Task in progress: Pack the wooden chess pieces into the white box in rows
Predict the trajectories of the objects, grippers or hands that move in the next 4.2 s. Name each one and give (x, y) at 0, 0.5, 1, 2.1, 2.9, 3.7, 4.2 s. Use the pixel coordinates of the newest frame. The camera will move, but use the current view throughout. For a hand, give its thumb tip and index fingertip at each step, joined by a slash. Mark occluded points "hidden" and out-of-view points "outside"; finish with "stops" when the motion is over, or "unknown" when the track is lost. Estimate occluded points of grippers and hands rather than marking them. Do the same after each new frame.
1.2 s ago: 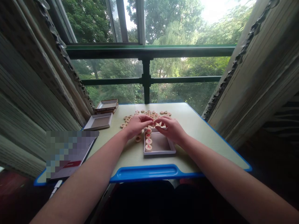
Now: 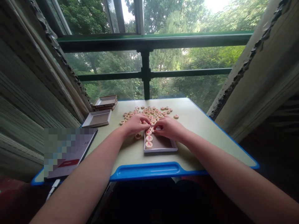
round wooden chess piece with red chariot character: hidden hidden hidden hidden (149, 115) (146, 142) (146, 143)
left hand: (150, 126)/(151, 126) (149, 125)/(151, 126) (148, 124)/(150, 125) (137, 118)/(141, 118) (137, 116)/(143, 115) (136, 116)/(140, 117) (136, 115)/(140, 117)
right hand: (154, 131)/(155, 130) (155, 131)/(154, 130) (157, 130)/(154, 130) (160, 125)/(158, 126) (154, 116)/(149, 118) (151, 141)/(153, 141) (150, 145)/(155, 142)

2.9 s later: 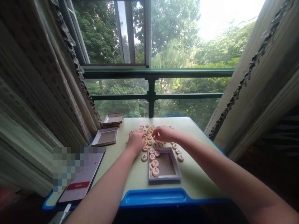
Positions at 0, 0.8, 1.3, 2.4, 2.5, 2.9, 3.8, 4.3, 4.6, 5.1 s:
round wooden chess piece with red horse character: (156, 172) (159, 170) (159, 172) (159, 172) (159, 172) (159, 172) (161, 167) (169, 149) (165, 148) (153, 172)
round wooden chess piece with red chariot character: (154, 137) (152, 165) stops
left hand: (143, 137)/(148, 135) (141, 136)/(145, 137) (142, 136)/(145, 137) (140, 137)/(144, 137) (140, 137)/(144, 137) (140, 136)/(143, 137) (140, 135)/(144, 136) (160, 144)/(158, 145) (162, 147)/(158, 147) (144, 131)/(139, 140)
right hand: (159, 138)/(154, 140) (157, 165)/(159, 165) (156, 170)/(161, 166) (153, 170)/(159, 165) (153, 170)/(159, 165) (152, 168)/(157, 164) (163, 167)/(165, 165) (170, 152)/(165, 147) (169, 151)/(165, 147) (155, 177)/(156, 173)

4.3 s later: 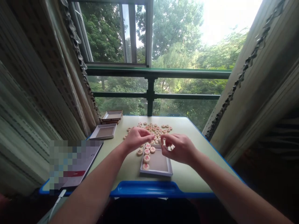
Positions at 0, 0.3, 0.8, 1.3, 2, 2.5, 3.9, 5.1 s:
round wooden chess piece with red horse character: (164, 143) (160, 143) (147, 164) stops
left hand: (155, 138)/(154, 140) (157, 141)/(153, 142) (141, 126)/(136, 136) (140, 128)/(137, 136) (138, 128)/(136, 135) (139, 129)/(135, 136) (140, 127)/(136, 136) (145, 134)/(146, 133)
right hand: (164, 146)/(160, 141) (164, 146)/(161, 143) (149, 169)/(150, 166) (147, 170)/(148, 168) (151, 157)/(150, 157) (149, 159)/(148, 160) (151, 161)/(152, 162) (161, 141)/(157, 142)

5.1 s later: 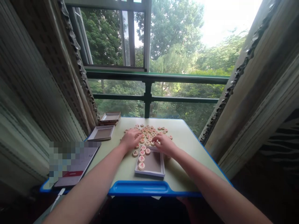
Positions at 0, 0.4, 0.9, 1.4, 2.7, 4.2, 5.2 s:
left hand: (141, 135)/(142, 134) (141, 134)/(141, 135) (132, 128)/(134, 125) (131, 131)/(132, 130) (129, 137)/(132, 135) (144, 134)/(143, 131) (147, 132)/(147, 129)
right hand: (156, 142)/(152, 143) (145, 166)/(142, 166) (143, 166)/(139, 168) (147, 152)/(144, 154) (160, 137)/(157, 139) (150, 128)/(148, 126) (152, 128)/(149, 127)

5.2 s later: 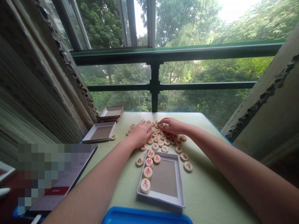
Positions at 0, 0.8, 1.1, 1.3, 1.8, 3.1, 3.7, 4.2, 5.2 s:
left hand: (154, 131)/(155, 126) (157, 132)/(157, 132) (155, 130)/(155, 131) (153, 130)/(153, 132) (146, 128)/(149, 126) (132, 127)/(136, 123) (139, 126)/(140, 124) (131, 130)/(137, 125) (136, 130)/(136, 128)
right hand: (161, 126)/(157, 124) (168, 127)/(164, 126) (161, 129)/(162, 128) (167, 128)/(162, 127) (164, 122)/(161, 122) (163, 124)/(162, 123) (164, 127)/(163, 126) (159, 132)/(158, 130) (160, 130)/(157, 128)

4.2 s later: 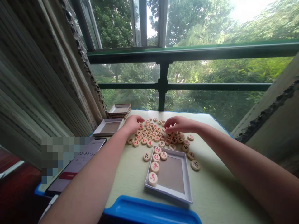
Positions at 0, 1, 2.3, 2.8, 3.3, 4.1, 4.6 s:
round wooden chess piece with red character: hidden hidden (162, 125) (160, 121) (167, 131) (170, 138) (178, 130)
left hand: (138, 127)/(144, 122) (143, 127)/(143, 126) (153, 123)/(150, 121) (160, 124)/(161, 120) (169, 129)/(169, 127) (165, 129)/(165, 129) (154, 131)/(155, 130)
right hand: (166, 130)/(165, 128) (167, 129)/(164, 127) (161, 126)/(163, 127) (161, 125)/(161, 122) (166, 133)/(169, 133) (170, 142)/(172, 139) (178, 133)/(179, 131)

